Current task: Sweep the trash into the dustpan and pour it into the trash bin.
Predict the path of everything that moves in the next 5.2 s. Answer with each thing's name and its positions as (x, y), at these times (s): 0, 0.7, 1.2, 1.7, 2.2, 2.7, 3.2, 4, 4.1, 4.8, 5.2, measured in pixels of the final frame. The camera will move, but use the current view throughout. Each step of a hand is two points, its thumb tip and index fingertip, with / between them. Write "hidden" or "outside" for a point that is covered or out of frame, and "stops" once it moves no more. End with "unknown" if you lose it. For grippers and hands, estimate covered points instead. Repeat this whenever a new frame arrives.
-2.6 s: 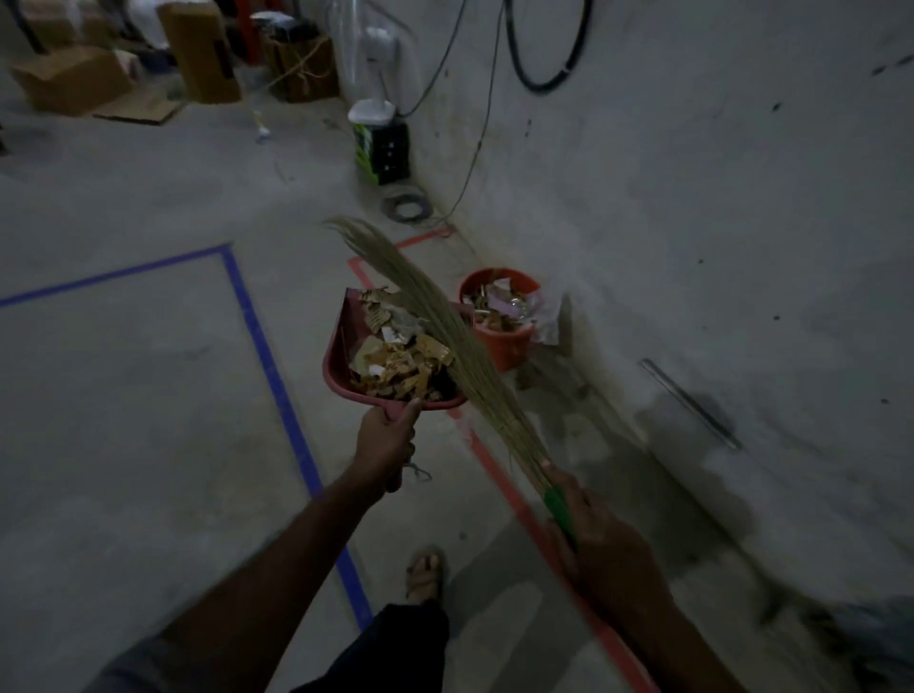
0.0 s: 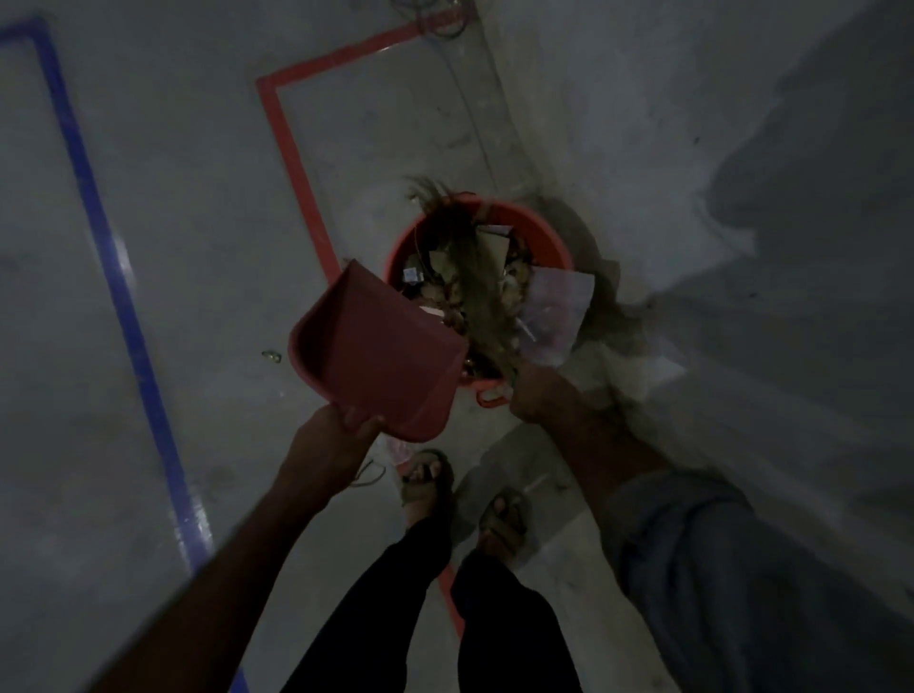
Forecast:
red plastic dustpan: (377, 354) (362, 387) (361, 432) (397, 599) outside hidden hidden outside outside outside outside
grass broom with green handle: (486, 307) (464, 345) (554, 380) (645, 601) hidden hidden hidden outside outside outside outside
left hand: (385, 416)/(368, 436) (361, 442)/(346, 458) (369, 502)/(348, 528) outside outside unknown
right hand: (519, 417)/(525, 417) (515, 450)/(516, 402) (639, 585)/(635, 512) outside outside unknown

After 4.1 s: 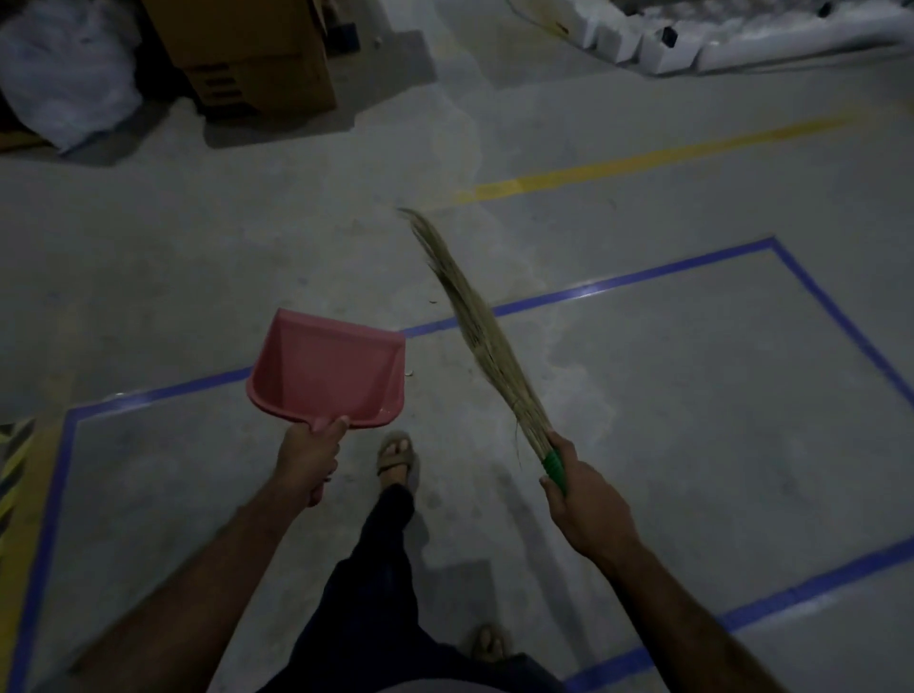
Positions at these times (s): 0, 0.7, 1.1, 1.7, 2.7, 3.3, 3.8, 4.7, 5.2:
red plastic dustpan: (330, 370) (346, 340) (378, 342) (399, 351) (389, 376) (393, 374) (404, 372) (389, 385) (386, 391)
grass broom with green handle: (494, 354) (411, 367) (474, 364) (476, 372) (456, 298) (471, 344) (441, 378) (457, 385) (424, 390)
small white paper label: (496, 363) (496, 363) (496, 363) (496, 363) (496, 363) (496, 363) (496, 363) (384, 402) (390, 408)
yellow-green candy wrapper: (410, 374) (410, 374) (410, 374) (410, 374) (410, 374) (410, 374) (396, 389) (378, 407) (383, 413)
small brown cardboard scrap: hidden hidden (430, 373) (430, 373) (430, 373) (430, 373) (414, 386) (385, 411) (391, 418)
small brown cardboard chip: (433, 302) (433, 302) (433, 302) (433, 302) (433, 302) (433, 302) (386, 387) (372, 400) (378, 404)
left hand: (345, 417)/(337, 436) (344, 366)/(336, 369) (376, 365)/(369, 369) (394, 373)/(388, 374) (386, 392)/(382, 398) (385, 393)/(378, 396) (395, 385)/(384, 387) (375, 402)/(364, 406) (380, 410)/(372, 413)
right hand: (542, 476)/(553, 432) (434, 397)/(441, 385) (495, 412)/(503, 397) (481, 416)/(493, 409) (488, 324)/(483, 313) (511, 388)/(505, 369) (489, 416)/(478, 396) (499, 426)/(493, 406) (467, 428)/(461, 408)

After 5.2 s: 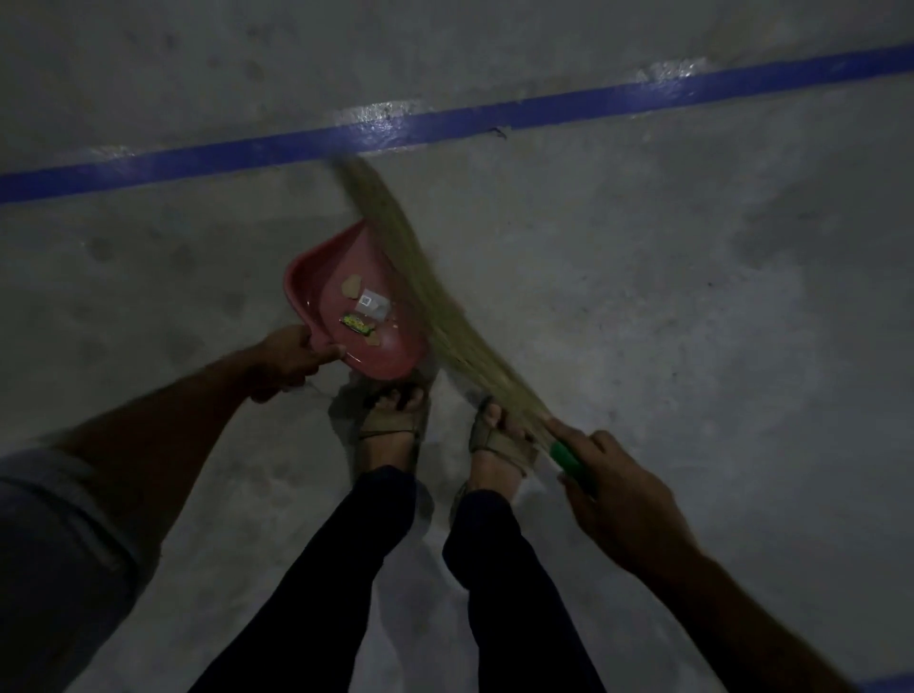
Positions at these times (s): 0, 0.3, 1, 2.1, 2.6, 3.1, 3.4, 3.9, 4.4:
red plastic dustpan: (360, 302) (342, 335) (233, 398) hidden hidden hidden hidden hidden outside
grass broom with green handle: (457, 340) (587, 347) (416, 597) hidden hidden hidden hidden hidden outside
small white paper label: (373, 304) (396, 309) (252, 390) hidden hidden hidden hidden outside outside
yellow-green candy wrapper: (357, 324) (379, 335) hidden hidden hidden hidden hidden hidden hidden
small brown cardboard scrap: (373, 339) (392, 340) hidden hidden hidden hidden hidden hidden hidden
small brown cardboard chip: (350, 287) (378, 288) (210, 367) outside hidden hidden hidden hidden hidden
left hand: (342, 350)/(322, 360) (317, 385)/(302, 400) (202, 496)/(152, 523) unknown
right hand: (563, 479)/(553, 418) (641, 514)/(657, 455) outside unknown

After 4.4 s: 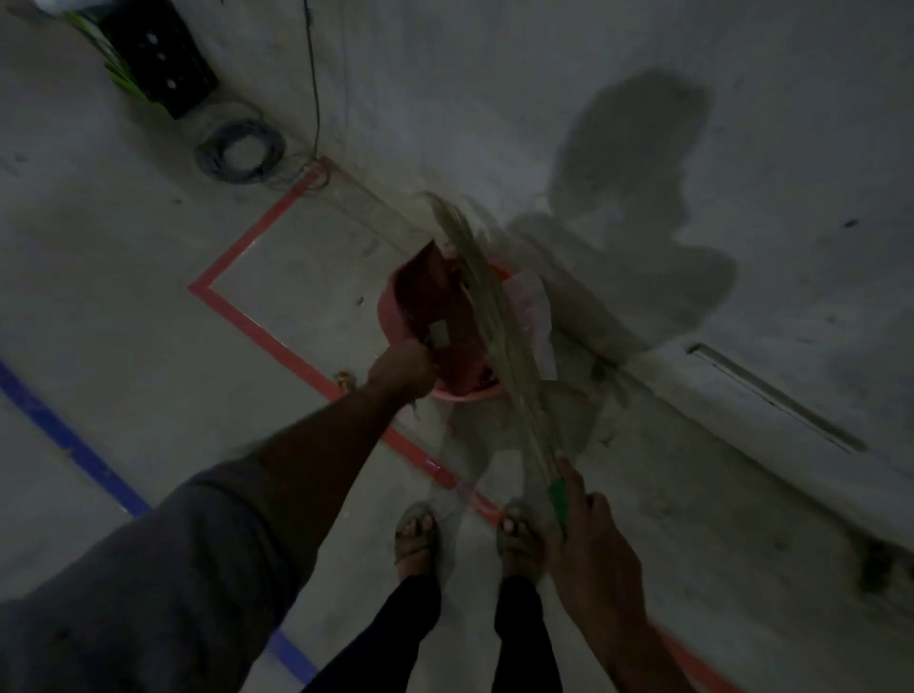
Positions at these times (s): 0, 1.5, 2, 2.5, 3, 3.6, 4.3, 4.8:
red plastic dustpan: (436, 317) (399, 433) (353, 635) outside outside outside (455, 554) (463, 504)
grass broom with green handle: (511, 357) (497, 401) (480, 568) outside (553, 675) (500, 659) (595, 526) (609, 446)
small white paper label: (438, 333) (497, 338) stops
left hand: (430, 364)/(431, 375) (430, 480)/(427, 504) (391, 690)/outside outside outside outside (470, 607)/(464, 626) (474, 551)/(469, 567)
right hand: (546, 518)/(562, 450) (583, 525)/(580, 471) (573, 683)/(572, 622) outside outside outside (638, 653)/(644, 607) (640, 513)/(641, 482)

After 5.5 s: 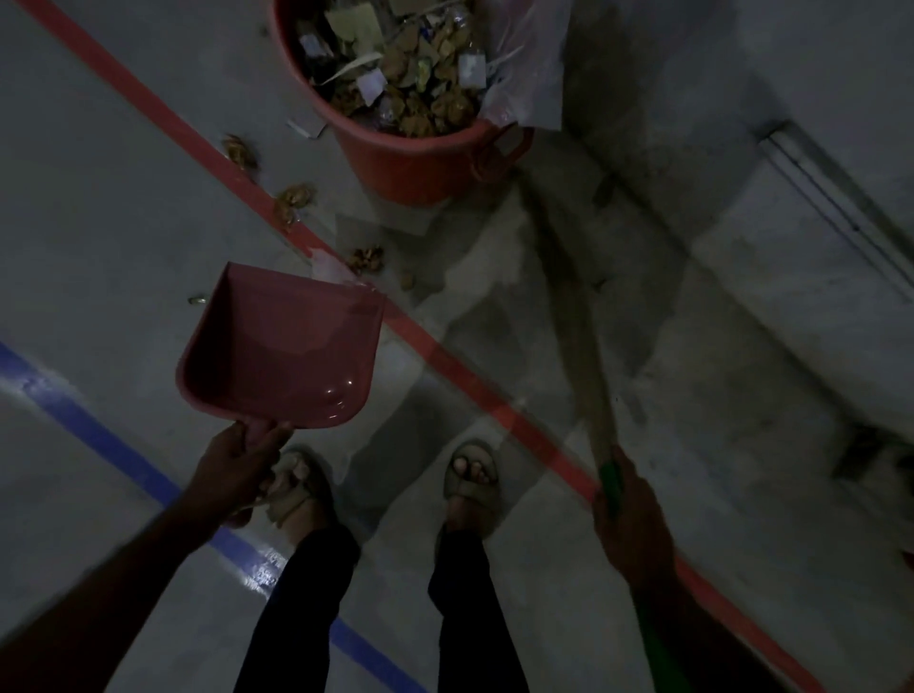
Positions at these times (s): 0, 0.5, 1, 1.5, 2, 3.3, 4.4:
red plastic dustpan: (284, 347) (180, 414) (102, 440) outside outside outside outside
grass broom with green handle: (578, 350) (369, 354) (349, 370) (196, 372) (196, 350) (121, 291) (105, 238)
crumpled brown paper scrap: (367, 260) (325, 263) (260, 241) stops
left hand: (291, 422)/(274, 448) (192, 486)/(177, 513) (124, 508)/(112, 543) (8, 510)/outside outside outside outside
right hand: (595, 498)/(615, 457) (421, 461)/(428, 412) (417, 488)/(404, 438) (321, 478)/(293, 422) (297, 436)/(289, 383) (195, 453)/(187, 386) (150, 333)/(171, 285)

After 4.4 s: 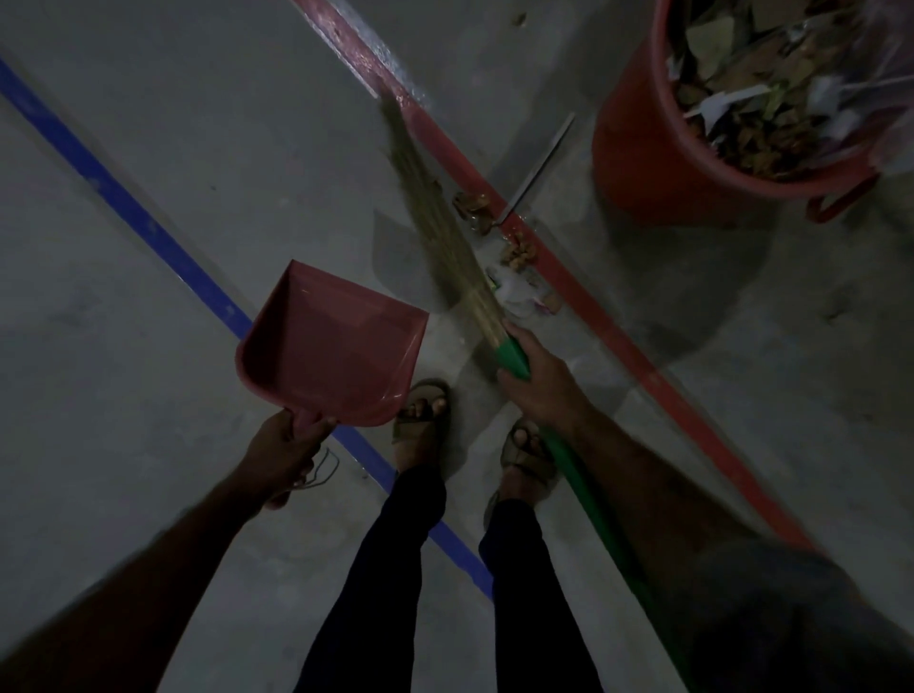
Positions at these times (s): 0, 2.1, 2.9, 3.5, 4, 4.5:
red plastic dustpan: (333, 346) (487, 314) (655, 200) (838, 15) outside outside
grass broom with green handle: (460, 272) (565, 369) (753, 319) outside outside outside
crumpled brown tape scrap: (476, 212) (518, 308) (655, 153) hidden hidden hidden
curled brown tape scrap: (464, 204) (496, 313) (559, 203) hidden hidden hidden
crumpled brown paper scrap: (517, 253) (524, 340) (624, 272) hidden hidden hidden
clear plastic scrap: (520, 293) hidden (627, 258) hidden hidden hidden
left hand: (334, 417)/(319, 431) (467, 350)/(456, 351) (626, 304)/(601, 297) unknown
right hand: (500, 370)/(509, 320) (619, 496)/(619, 454) (770, 658)/(827, 569) unknown

